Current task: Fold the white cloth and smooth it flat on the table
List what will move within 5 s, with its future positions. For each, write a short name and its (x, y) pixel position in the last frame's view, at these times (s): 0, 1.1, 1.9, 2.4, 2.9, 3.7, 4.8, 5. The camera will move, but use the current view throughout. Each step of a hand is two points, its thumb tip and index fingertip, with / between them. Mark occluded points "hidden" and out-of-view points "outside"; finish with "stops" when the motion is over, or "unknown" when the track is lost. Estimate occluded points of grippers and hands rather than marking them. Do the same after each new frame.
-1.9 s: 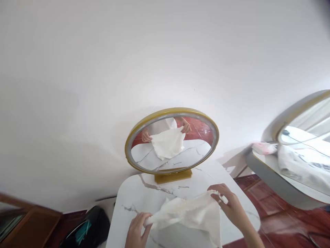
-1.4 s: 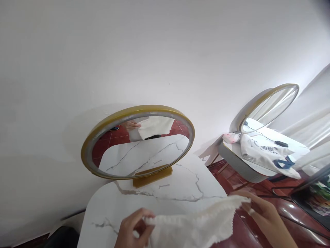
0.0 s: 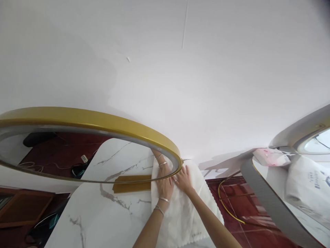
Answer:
white cloth: (180, 205) (187, 227) (188, 247) (184, 243) (164, 234) (125, 242) (105, 227) (106, 216)
left hand: (169, 176)/(168, 170) (185, 202)/(184, 186) outside/(190, 243) (163, 192)/(167, 193) (158, 200)/(153, 188) outside/(128, 237) (110, 241)/(104, 219) (95, 202)/(95, 191)
right hand: (172, 176)/(172, 168) (192, 223)/(190, 205) outside/(196, 227) (195, 210)/(198, 203) (164, 201)/(166, 188) (125, 215)/(126, 199) (108, 200)/(107, 189) (101, 192)/(102, 182)

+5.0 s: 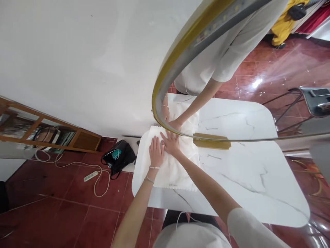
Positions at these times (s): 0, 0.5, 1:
white cloth: (173, 158) (164, 154) (165, 189)
left hand: (162, 146)/(158, 138) (158, 144)/(155, 135) (157, 181)/(151, 171)
right hand: (163, 140)/(161, 132) (166, 140)/(167, 132) (164, 187)/(163, 171)

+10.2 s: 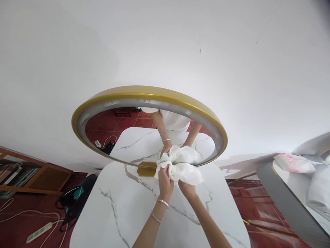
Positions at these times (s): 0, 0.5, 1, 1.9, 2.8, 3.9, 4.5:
white cloth: (179, 172) (180, 186) (172, 191) (170, 212) (166, 209) outside (183, 222)
left hand: (170, 173)/(169, 164) (163, 198)/(169, 189) (149, 194)/(154, 197) (138, 208)/(141, 210) (134, 215)/(139, 214) outside (166, 211)/(169, 197)
right hand: (180, 176)/(177, 172) (202, 190)/(208, 183) (206, 208)/(194, 205) (206, 243)/(206, 243) (190, 240)/(189, 243) outside (207, 214)/(205, 203)

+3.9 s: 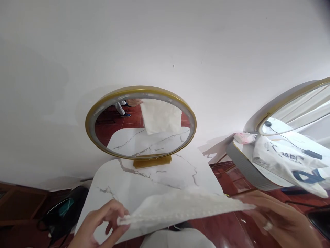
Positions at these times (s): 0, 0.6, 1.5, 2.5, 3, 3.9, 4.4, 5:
white cloth: (183, 207) (177, 191) (185, 179) (197, 191) (196, 170) (177, 197) (160, 192) (129, 188)
left hand: (128, 220)/(122, 222) (163, 187)/(164, 177) (174, 159)/(172, 153) (194, 182)/(191, 168) (195, 167)/(191, 158) (161, 184)/(159, 178) (157, 176)/(152, 166) (127, 174)/(124, 166)
right hand: (244, 208)/(238, 199) (193, 180)/(191, 174) (176, 160)/(175, 156) (199, 187)/(197, 174) (196, 162)/(195, 155) (179, 189)/(183, 181) (167, 171)/(169, 171) (127, 175)/(129, 165)

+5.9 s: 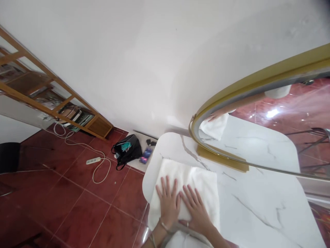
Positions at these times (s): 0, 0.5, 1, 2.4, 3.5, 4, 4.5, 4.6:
white cloth: (185, 196) (180, 165) (195, 195) outside (237, 133) (218, 150) outside hidden
left hand: (177, 194)/(177, 180) (176, 156)/(175, 146) (185, 190)/(181, 177) (273, 234)/(266, 233) (211, 120)/(196, 104) (199, 146)/(199, 139) unknown
right hand: (180, 220)/(179, 194) (177, 166)/(178, 154) (191, 204)/(192, 187) (309, 247)/(296, 234) (228, 131)/(222, 117) unknown

